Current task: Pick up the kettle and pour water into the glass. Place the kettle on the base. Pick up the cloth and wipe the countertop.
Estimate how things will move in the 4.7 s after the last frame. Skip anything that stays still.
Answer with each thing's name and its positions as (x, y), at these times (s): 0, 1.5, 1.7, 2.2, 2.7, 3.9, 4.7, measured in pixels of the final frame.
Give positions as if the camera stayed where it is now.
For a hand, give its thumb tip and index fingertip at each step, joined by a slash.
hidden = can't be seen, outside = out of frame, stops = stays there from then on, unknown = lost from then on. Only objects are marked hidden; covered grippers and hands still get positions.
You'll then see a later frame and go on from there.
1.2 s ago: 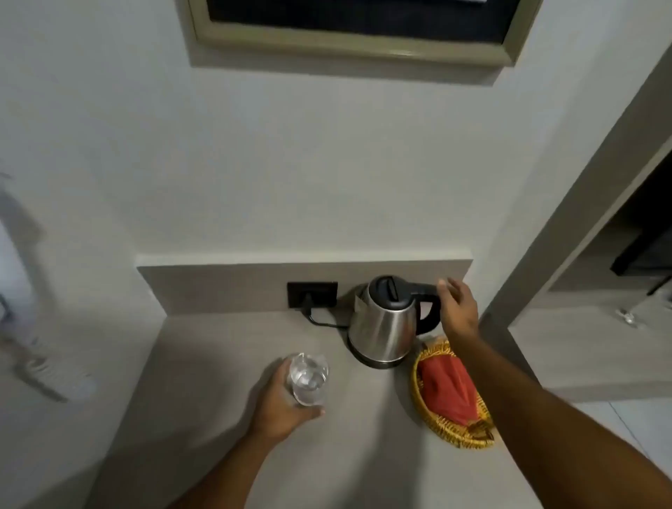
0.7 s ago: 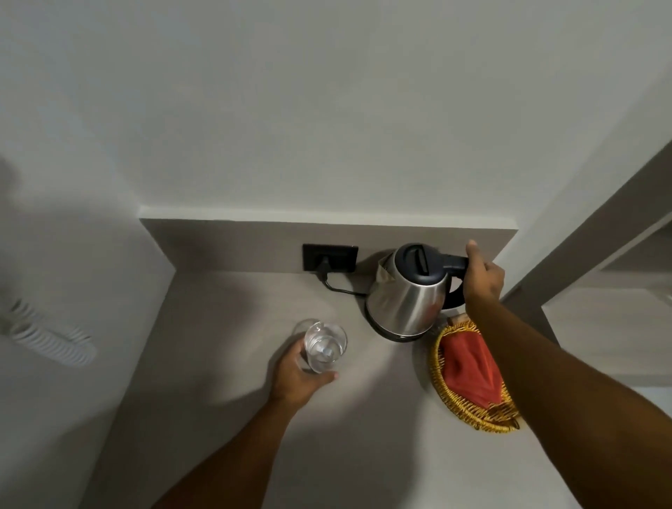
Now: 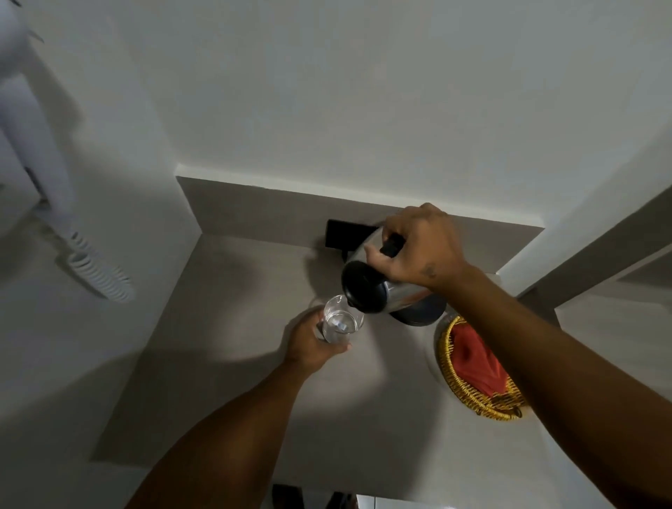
stainless steel electric kettle: (386, 275) (399, 241) (400, 242) (407, 269) (422, 266) (428, 276) (427, 276)
red cloth: (477, 360) (477, 360) (477, 360) (477, 360) (477, 360) (477, 360) (482, 328)
left hand: (350, 347)/(333, 317) (352, 350)/(336, 316) (352, 349)/(335, 315) (350, 348)/(334, 314) (350, 346)/(336, 311) (351, 346)/(335, 315) (336, 347)/(312, 302)
right hand: (369, 242)/(393, 249) (350, 245)/(379, 242) (353, 246)/(381, 244) (407, 231)/(419, 241) (480, 238)/(480, 249) (485, 246)/(483, 258) (467, 333)/(487, 318)

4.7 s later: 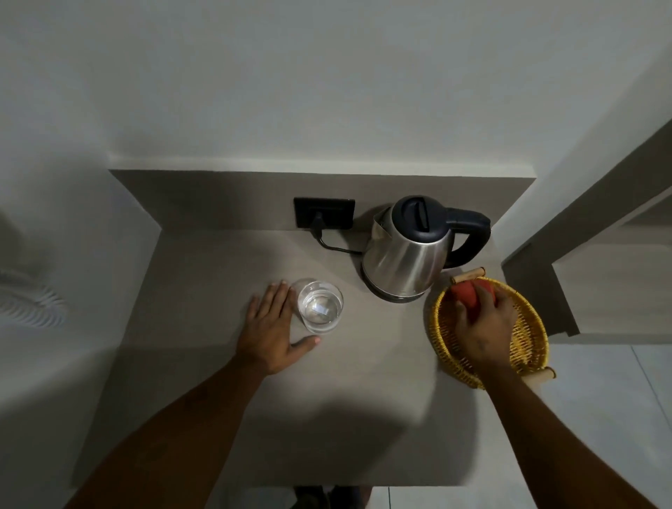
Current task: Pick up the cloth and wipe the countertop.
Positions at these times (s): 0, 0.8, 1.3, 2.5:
clear drinking glass: (318, 305) (318, 301) (254, 292) (314, 311)
red cloth: (472, 297) (341, 343) (346, 323) (384, 311)
left hand: (317, 335)/(289, 290) (332, 329)/(316, 285) (274, 318)/(251, 276) (331, 339)/(316, 294)
right hand: (457, 304)/(477, 285) (329, 367)/(337, 336) (335, 344)/(343, 318) (374, 324)/(385, 300)

